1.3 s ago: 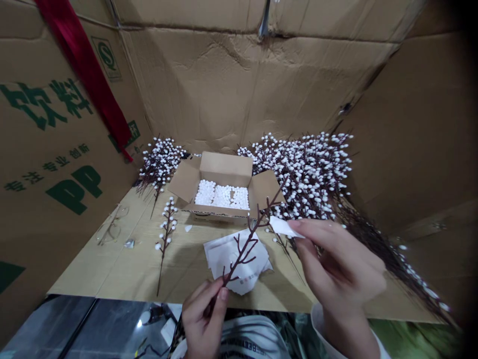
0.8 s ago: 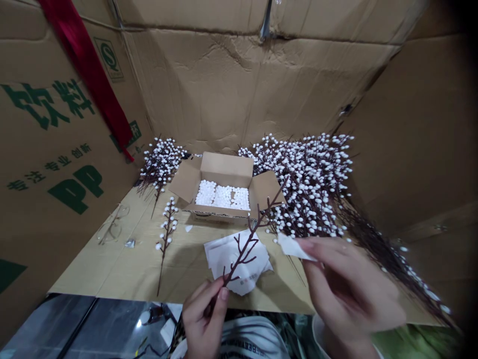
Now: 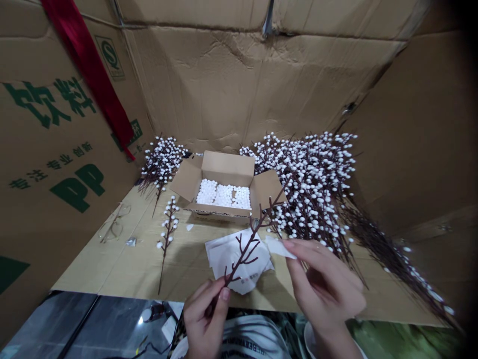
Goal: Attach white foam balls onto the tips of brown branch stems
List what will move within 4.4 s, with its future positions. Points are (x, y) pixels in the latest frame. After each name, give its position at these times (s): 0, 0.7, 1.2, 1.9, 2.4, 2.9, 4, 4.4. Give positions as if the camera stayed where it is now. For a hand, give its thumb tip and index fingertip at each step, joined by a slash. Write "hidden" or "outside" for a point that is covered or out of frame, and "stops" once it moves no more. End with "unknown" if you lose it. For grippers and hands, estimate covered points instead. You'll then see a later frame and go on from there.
brown branch stem: (248, 242) (247, 240) (231, 225) (205, 226) (209, 222) (217, 223) (225, 224) (246, 247)
small white paper piece: (278, 247) (267, 264) (252, 247) hidden hidden hidden hidden hidden
left hand: (228, 289)/(234, 282) (226, 288)/(230, 281) (218, 282)/(222, 277) (211, 277)/(220, 273) (204, 276)/(213, 268) (205, 277)/(213, 268) (214, 271)/(229, 279) (229, 280)/(237, 304)
right hand: (287, 253)/(284, 247) (279, 269)/(272, 265) (260, 251)/(255, 249) unknown

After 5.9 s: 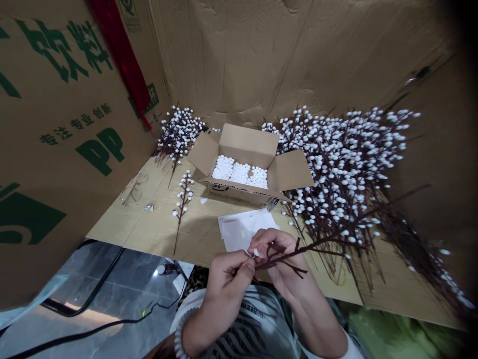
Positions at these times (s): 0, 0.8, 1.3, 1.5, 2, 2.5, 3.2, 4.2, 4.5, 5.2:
brown branch stem: (306, 249) (311, 256) (311, 256) (285, 237) (262, 215) (258, 215) (258, 212) (266, 215) stops
white foam ball: (256, 253) (256, 256) (256, 256) (255, 246) (244, 240) (240, 244) (240, 245) (240, 250) (240, 249) hidden
white foam ball: hidden hidden hidden hidden (272, 239) (264, 237) (259, 237) (256, 244) (256, 246) (255, 248)
white foam ball: hidden hidden hidden hidden (276, 247) (268, 247) (263, 248) hidden hidden (265, 235)
left hand: (258, 254)/(252, 288) (257, 258)/(252, 287) (259, 256)/(257, 288) (256, 251)/(262, 276) (254, 249)/(251, 234) (254, 249)/(246, 239) (252, 247)/(244, 241) (250, 250)/(246, 241) (250, 250)/(247, 241) (245, 248)/(247, 244)
right hand: (254, 246)/(260, 250) (259, 250)/(258, 255) (259, 251)/(258, 255) (264, 232)/(263, 233) (271, 226)/(270, 239) (267, 232)/(263, 234) (263, 235)/(261, 238) (258, 243)/(257, 247) (258, 245)/(255, 248) (266, 237)/(267, 232)

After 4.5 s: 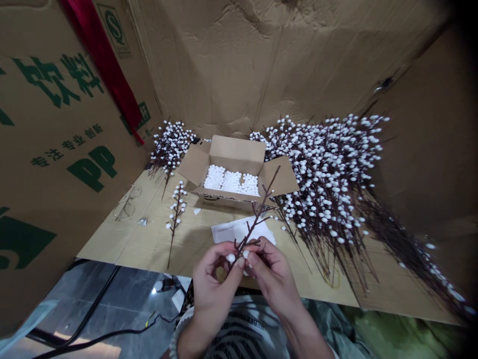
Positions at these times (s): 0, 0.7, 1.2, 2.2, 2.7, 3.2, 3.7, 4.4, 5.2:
brown branch stem: (255, 222) (251, 222) (266, 242) (269, 246) (268, 245) (266, 244) (241, 225) (226, 233) (221, 232)
white foam ball: (246, 254) (244, 256) (253, 276) (256, 280) (254, 279) (252, 278) (236, 266) (224, 275) (220, 270)
white foam ball: hidden (253, 243) (246, 246) (247, 258) (245, 258) (239, 253) (221, 245) (216, 252) (213, 247)
left hand: (241, 259)/(237, 250) (233, 257)/(236, 253) (246, 258)/(250, 277) (251, 262)/(250, 278) (244, 262)/(248, 277) (243, 262)/(243, 276) (228, 251)/(227, 254) (228, 250)/(220, 251) (227, 245)/(215, 243)
right hand: (247, 253)/(245, 257) (254, 244)/(256, 239) (245, 247)/(246, 240) (250, 261)/(251, 255) (247, 261)/(247, 256) (243, 255)/(243, 249) (251, 170)/(246, 165) (236, 189)/(237, 185) (228, 189)/(230, 187)

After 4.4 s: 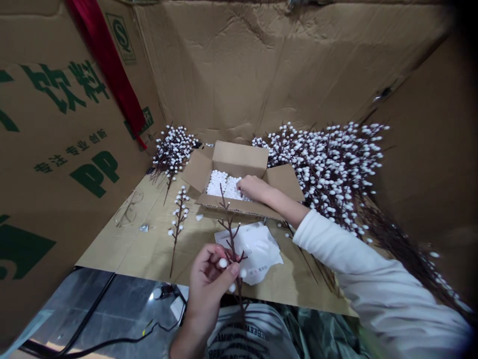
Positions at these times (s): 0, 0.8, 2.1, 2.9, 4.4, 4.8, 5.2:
brown branch stem: (232, 242) (228, 241) (231, 234) (233, 235) (248, 238) (242, 236) (246, 241)
white foam ball: (232, 287) (228, 281) (232, 272) (233, 275) hidden hidden hidden
white foam ball: (223, 262) (219, 257) (223, 247) (224, 249) (238, 266) (230, 255) (233, 256)
white foam ball: hidden hidden (246, 173) (285, 201) (259, 256) (255, 254) (259, 258)
left hand: (236, 260)/(226, 261) (234, 255)/(221, 252) (239, 244)/(225, 238) (241, 247)/(221, 237) (253, 259)/(221, 266) (248, 251)/(219, 253) (251, 254)/(221, 253)
right hand: (239, 195)/(240, 190) (230, 194)/(233, 192) (247, 175)/(249, 178) (278, 195)/(278, 200) (263, 252)/(259, 264) (279, 243)/(275, 239) (288, 232)/(284, 237)

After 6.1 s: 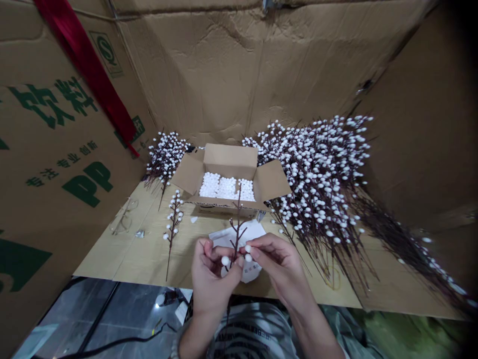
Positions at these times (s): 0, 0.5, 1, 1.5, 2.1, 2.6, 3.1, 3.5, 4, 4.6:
brown branch stem: (237, 241) (237, 241) (240, 243) (225, 239) (226, 246) (223, 245) (229, 244) (223, 245) (243, 258) (259, 261)
white foam ball: (226, 260) (226, 260) (228, 263) (213, 251) (210, 259) (207, 257) (213, 256) (207, 256) (222, 265) (234, 267)
white foam ball: (249, 257) (248, 258) (240, 259) (233, 260) (231, 271) (228, 270) (233, 270) (227, 270) (243, 290) (250, 296)
white foam ball: (248, 248) (248, 250) (245, 255) (230, 253) (229, 264) (226, 262) (232, 262) (225, 262) (242, 281) (251, 286)
white foam ball: hidden hidden hidden hidden hidden hidden hidden hidden (279, 193) (253, 256)
left hand: (241, 257)/(212, 256) (243, 258)/(213, 258) (242, 259)/(215, 260) (225, 246)/(222, 244) (221, 255)/(218, 251) (219, 253)/(216, 249) (225, 252)/(224, 251) (219, 251)/(218, 250) (234, 261)/(234, 262) (248, 264)/(249, 269)
right hand: (249, 248)/(248, 247) (247, 251)/(247, 250) (245, 255)/(244, 256) (268, 203)/(261, 199) (217, 189)/(217, 184) (223, 174)/(222, 172) (223, 183)/(224, 180) (220, 185)/(222, 181) (270, 188)/(271, 194) (257, 256)/(255, 256)

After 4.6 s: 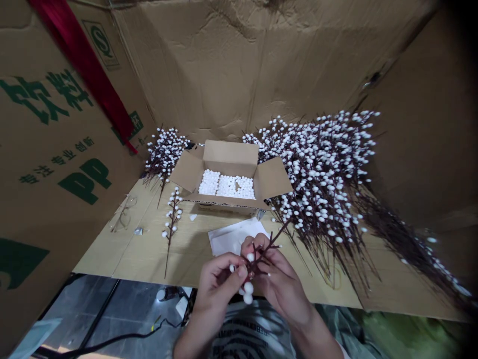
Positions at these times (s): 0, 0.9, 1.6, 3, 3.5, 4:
brown branch stem: (258, 262) (265, 269) (245, 252) (232, 249) (234, 254) (234, 255)
white foam ball: (232, 268) (236, 273) (226, 266) (215, 278) (216, 280) (219, 280)
white foam ball: (248, 298) (252, 303) (249, 285) hidden hidden hidden
white foam ball: (251, 257) (252, 266) (237, 254) (223, 259) (225, 262) (226, 265)
white foam ball: hidden hidden (260, 247) (248, 251) stops
left hand: (246, 265)/(248, 269) (257, 272)/(252, 283) (246, 267)/(239, 270) (235, 257)/(233, 260) (235, 256)/(237, 264) (235, 260)/(240, 262)
right hand: (256, 258)/(253, 257) (255, 266)/(252, 267) (260, 240)/(251, 240) (247, 255)/(248, 246) (249, 256)/(250, 249) (246, 257)/(248, 253)

